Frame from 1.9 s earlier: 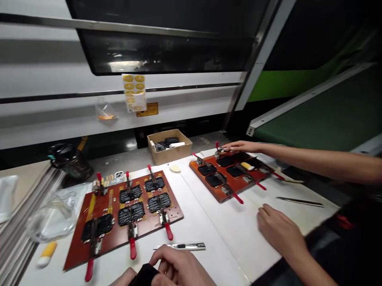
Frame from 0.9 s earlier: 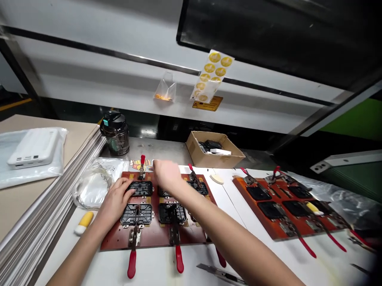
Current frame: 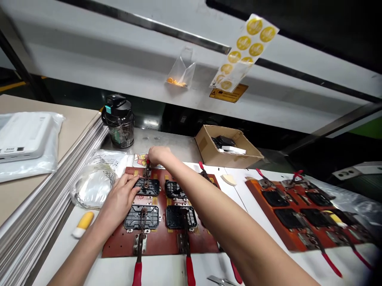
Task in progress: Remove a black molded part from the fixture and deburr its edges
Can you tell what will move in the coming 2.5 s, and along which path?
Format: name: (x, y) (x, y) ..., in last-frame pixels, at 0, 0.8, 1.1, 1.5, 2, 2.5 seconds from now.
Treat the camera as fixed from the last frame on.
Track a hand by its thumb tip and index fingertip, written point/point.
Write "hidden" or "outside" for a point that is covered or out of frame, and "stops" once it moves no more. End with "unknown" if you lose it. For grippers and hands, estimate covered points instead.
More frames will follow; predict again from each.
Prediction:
black molded plastic part: (147, 187) (152, 194) stops
red-handled toggle clamp: (235, 271) (235, 271) (232, 259) (229, 256) outside outside
left hand: (139, 187)/(141, 177) (147, 195)/(142, 179) (192, 211)/(183, 199) (232, 235)/(225, 214) (233, 239)/(224, 225) (237, 244)/(231, 219)

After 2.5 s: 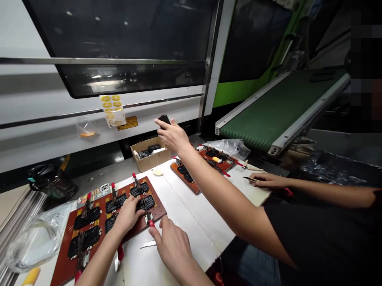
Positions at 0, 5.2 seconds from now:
silver utility knife: (152, 244) (142, 280)
red-handled toggle clamp: (150, 221) (143, 214)
right hand: (151, 186)/(158, 199) outside

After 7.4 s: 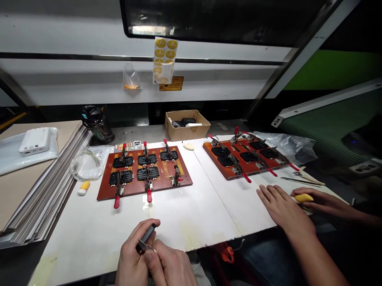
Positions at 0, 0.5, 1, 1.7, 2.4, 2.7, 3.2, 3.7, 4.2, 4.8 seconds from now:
black molded plastic part: (146, 238) (148, 242) (152, 247) (135, 230) stops
silver utility knife: (148, 247) (177, 225) (191, 229) (184, 207) (192, 215) stops
yellow and white rubbing stick: (84, 188) (84, 188) (84, 188) (84, 188) (114, 223) (152, 230) (134, 225) (138, 240) (137, 222) (154, 237)
left hand: (151, 236)/(158, 223) (160, 234)/(160, 227) (161, 232)/(158, 231) (105, 236)/(114, 217) (113, 230)/(111, 221) (132, 258)/(137, 234) (132, 243)/(131, 208) (129, 243)/(131, 209) (132, 243)/(132, 208) (132, 242)/(131, 208)
right hand: (147, 252)/(150, 264) (173, 230)/(175, 242) (184, 220)/(181, 225) (184, 209)/(181, 200) (154, 246)/(150, 242) (145, 237)/(148, 234) (141, 231)/(134, 229) (146, 243)/(137, 242) (140, 231)/(138, 223) (155, 246)/(150, 237)

